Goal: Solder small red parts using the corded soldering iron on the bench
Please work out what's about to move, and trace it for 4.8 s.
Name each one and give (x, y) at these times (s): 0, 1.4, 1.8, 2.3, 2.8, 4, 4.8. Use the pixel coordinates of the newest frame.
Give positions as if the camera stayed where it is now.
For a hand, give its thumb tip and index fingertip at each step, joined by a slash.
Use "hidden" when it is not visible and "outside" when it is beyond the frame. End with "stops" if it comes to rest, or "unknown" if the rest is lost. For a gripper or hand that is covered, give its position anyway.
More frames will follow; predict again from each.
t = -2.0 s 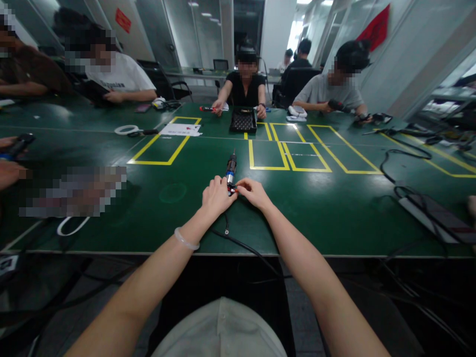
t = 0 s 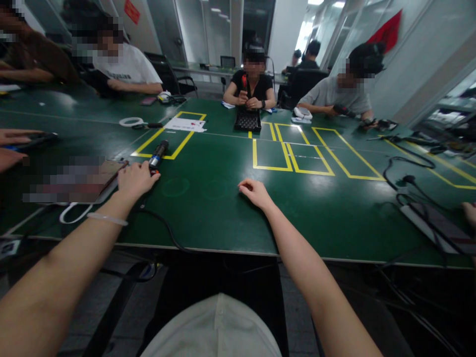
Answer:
left hand: (160, 175)/(147, 167) (237, 184)/(238, 183) (236, 188)/(234, 188) (236, 192)/(234, 187) (234, 192)/(233, 187) (233, 192)/(232, 188) (176, 169)/(168, 157)

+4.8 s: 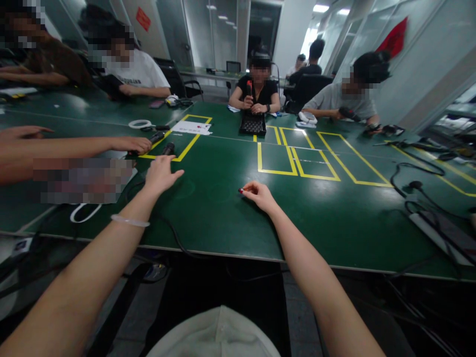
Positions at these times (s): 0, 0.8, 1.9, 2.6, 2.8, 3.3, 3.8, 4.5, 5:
black and blue corded soldering tool: (167, 156) (173, 163) (238, 177) (239, 178) (239, 178) (239, 177) (239, 177) (240, 175) (219, 171)
small red part: (241, 190) (241, 191) (244, 190) (241, 191) (241, 191) (241, 192) (239, 193) (236, 189) (211, 184)
left hand: (184, 171)/(176, 159) (180, 182)/(168, 174) (240, 197)/(233, 181) (240, 197)/(234, 184) (239, 197)/(234, 184) (240, 197)/(234, 183) (240, 197)/(234, 183) (240, 193)/(232, 182) (216, 186)/(207, 175)

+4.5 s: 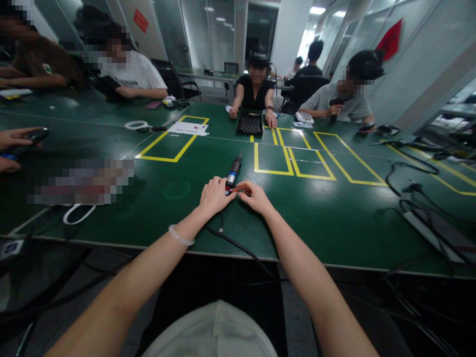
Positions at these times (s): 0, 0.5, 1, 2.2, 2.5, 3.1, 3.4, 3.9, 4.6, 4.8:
black and blue corded soldering tool: (233, 175) (212, 171) (168, 164) (153, 161) stops
small red part: (231, 189) (206, 185) hidden hidden hidden hidden (238, 187) stops
left hand: (235, 193)/(228, 183) (211, 187)/(203, 175) (174, 178)/(160, 171) (160, 166)/(152, 162) (206, 172)/(205, 173) (240, 189)/(242, 185) (240, 188)/(239, 187) (240, 191)/(238, 189) stops

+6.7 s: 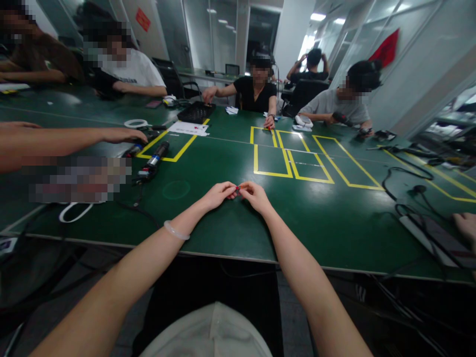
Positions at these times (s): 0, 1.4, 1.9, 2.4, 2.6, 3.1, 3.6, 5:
black and blue corded soldering tool: (153, 162) (153, 162) (158, 158) (176, 163) (200, 168) (236, 179) stops
left hand: (238, 190)/(237, 192) (229, 191)/(231, 186) (161, 176)/(148, 163) (183, 183)/(174, 171) (204, 187)/(198, 174) (233, 200)/(232, 181) (233, 199)/(232, 181) (234, 193)/(228, 182)

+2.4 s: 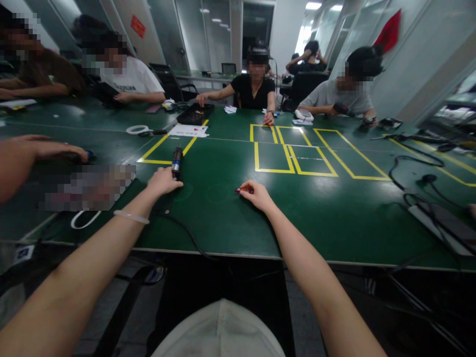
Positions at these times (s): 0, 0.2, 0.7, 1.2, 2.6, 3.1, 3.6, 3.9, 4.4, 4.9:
black and blue corded soldering tool: (176, 166) (200, 168) (235, 178) (235, 177) (237, 175) (203, 171) (170, 163) (169, 160) (164, 161) (164, 161)
small red part: (237, 190) (237, 191) (239, 189) (236, 191) (234, 190) (198, 186) hidden hidden hidden hidden
left hand: (185, 185)/(176, 173) (205, 188)/(199, 175) (235, 198)/(233, 180) (235, 198)/(233, 180) (236, 192)/(229, 181) (202, 186)/(193, 175) (173, 178)/(162, 169) (168, 176)/(157, 166) (170, 168)/(166, 163) (242, 183)/(242, 182)

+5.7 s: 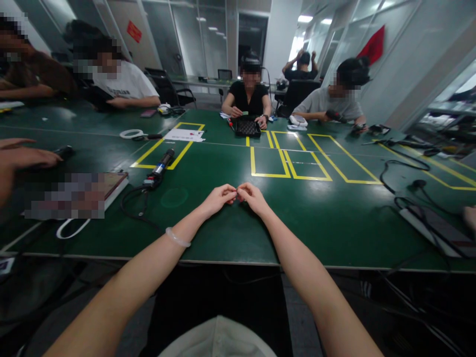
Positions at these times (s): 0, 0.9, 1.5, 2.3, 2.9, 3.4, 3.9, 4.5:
black and blue corded soldering tool: (159, 169) (159, 169) (159, 169) (159, 169) (159, 169) (160, 167) (181, 171) (222, 180)
left hand: (239, 194)/(237, 194) (238, 197)/(235, 191) (239, 196)/(236, 191) (239, 194)/(237, 196) (234, 189)/(233, 189) (167, 185)/(154, 169) unknown

